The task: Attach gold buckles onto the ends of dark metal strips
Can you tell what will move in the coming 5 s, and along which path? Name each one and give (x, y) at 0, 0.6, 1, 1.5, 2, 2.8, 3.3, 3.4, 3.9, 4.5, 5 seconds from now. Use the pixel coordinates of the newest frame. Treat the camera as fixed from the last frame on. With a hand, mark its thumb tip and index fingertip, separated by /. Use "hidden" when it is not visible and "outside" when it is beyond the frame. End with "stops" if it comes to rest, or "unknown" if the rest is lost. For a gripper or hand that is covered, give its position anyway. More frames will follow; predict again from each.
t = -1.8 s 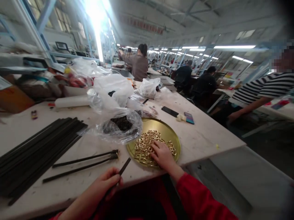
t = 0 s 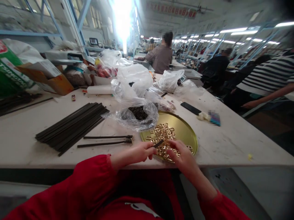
dark flat strip: (157, 144) (133, 152) (130, 154) (131, 166) (140, 145) (133, 155) (131, 159) (131, 161) (132, 165) (132, 157) (128, 164)
left hand: (155, 149)/(156, 155) (127, 160)/(125, 169) (120, 161)/(119, 169) (126, 169)/(124, 177) (130, 159)/(131, 165) (127, 161)/(128, 165) (129, 165)/(130, 165) (129, 166)/(130, 166) (128, 172)/(134, 166) (127, 165)/(129, 164) (126, 167)/(127, 173)
right hand: (167, 150)/(166, 143) (131, 153)/(133, 158) (132, 152)/(135, 153) (137, 165)/(135, 159) (133, 151)/(135, 151) (140, 147)/(140, 157) (135, 154)/(138, 162) (134, 156)/(137, 165) (138, 158)/(139, 165) (135, 156)/(141, 151) (131, 161)/(130, 165)

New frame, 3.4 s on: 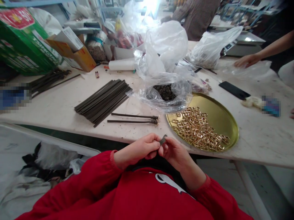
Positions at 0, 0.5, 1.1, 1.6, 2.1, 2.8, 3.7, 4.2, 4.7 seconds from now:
dark flat strip: (162, 141) (164, 146) (163, 138) (158, 144) (158, 139) (157, 135) (159, 136) (159, 129) (155, 118)
left hand: (162, 146)/(163, 147) (161, 152)/(166, 147) (158, 145)/(160, 144) (157, 146)/(158, 152) (156, 142)/(157, 146) (153, 140)/(157, 143) (151, 142)/(154, 145) (153, 134)/(154, 141) (155, 122)/(154, 125)
right hand: (164, 137)/(167, 146) (171, 140)/(172, 147) (166, 138)/(172, 133) (162, 142)/(160, 145) (160, 138)/(158, 143) (174, 131)/(170, 135) (162, 133)/(164, 138) (162, 127)/(162, 134) (167, 96)/(165, 94)

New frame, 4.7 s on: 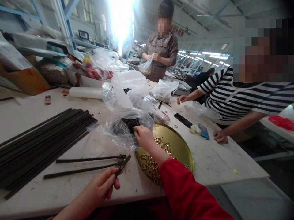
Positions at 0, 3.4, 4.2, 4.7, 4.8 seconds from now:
right hand: (136, 134)/(134, 132) (222, 104)/(220, 105) unknown

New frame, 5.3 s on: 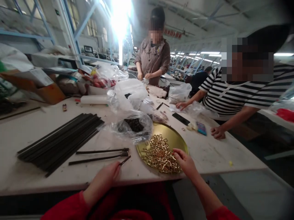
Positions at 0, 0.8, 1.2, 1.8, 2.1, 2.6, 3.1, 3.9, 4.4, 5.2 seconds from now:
dark flat strip: (124, 161) (130, 158) (129, 158) (128, 159) (135, 160) (143, 152) (143, 153) (141, 155) (143, 158) (145, 162)
gold buckle: hidden hidden hidden (160, 141) (160, 144) (146, 156) (145, 156) (145, 159) (146, 161) (143, 165)
left hand: (119, 168)/(121, 168) (128, 164)/(129, 166) (128, 163)/(128, 166) (127, 165)/(128, 167) (134, 166)/(135, 169) (146, 156)/(143, 161) (145, 157)/(143, 162) (143, 158)/(141, 165) (144, 163)/(143, 165) (140, 166)/(141, 172)
right hand: (174, 153)/(172, 150) (157, 141)/(159, 141) (157, 140)/(159, 139) (160, 142)/(161, 142) (161, 145)/(161, 143) (147, 158)/(147, 153) (145, 158)/(146, 159) (147, 159)/(148, 155) (146, 161)/(147, 157) (145, 164)/(145, 160)

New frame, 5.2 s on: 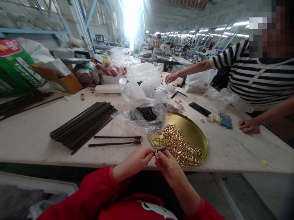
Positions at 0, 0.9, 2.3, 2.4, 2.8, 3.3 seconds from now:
dark flat strip: (158, 151) (158, 156) (151, 161) (151, 159) (146, 159) (148, 165)
gold buckle: (156, 153) (153, 159) (154, 162) (154, 160) (150, 159) (152, 165)
left hand: (154, 154)/(154, 159) (153, 158)/(149, 163) (154, 164)/(153, 165) (154, 163)/(153, 165) (149, 161)/(150, 163) (152, 167)/(150, 170)
right hand: (159, 152)/(159, 149) (157, 160)/(158, 160) (159, 164)/(154, 159) (159, 165)/(153, 159) (160, 163)/(148, 158) (157, 171)/(155, 167)

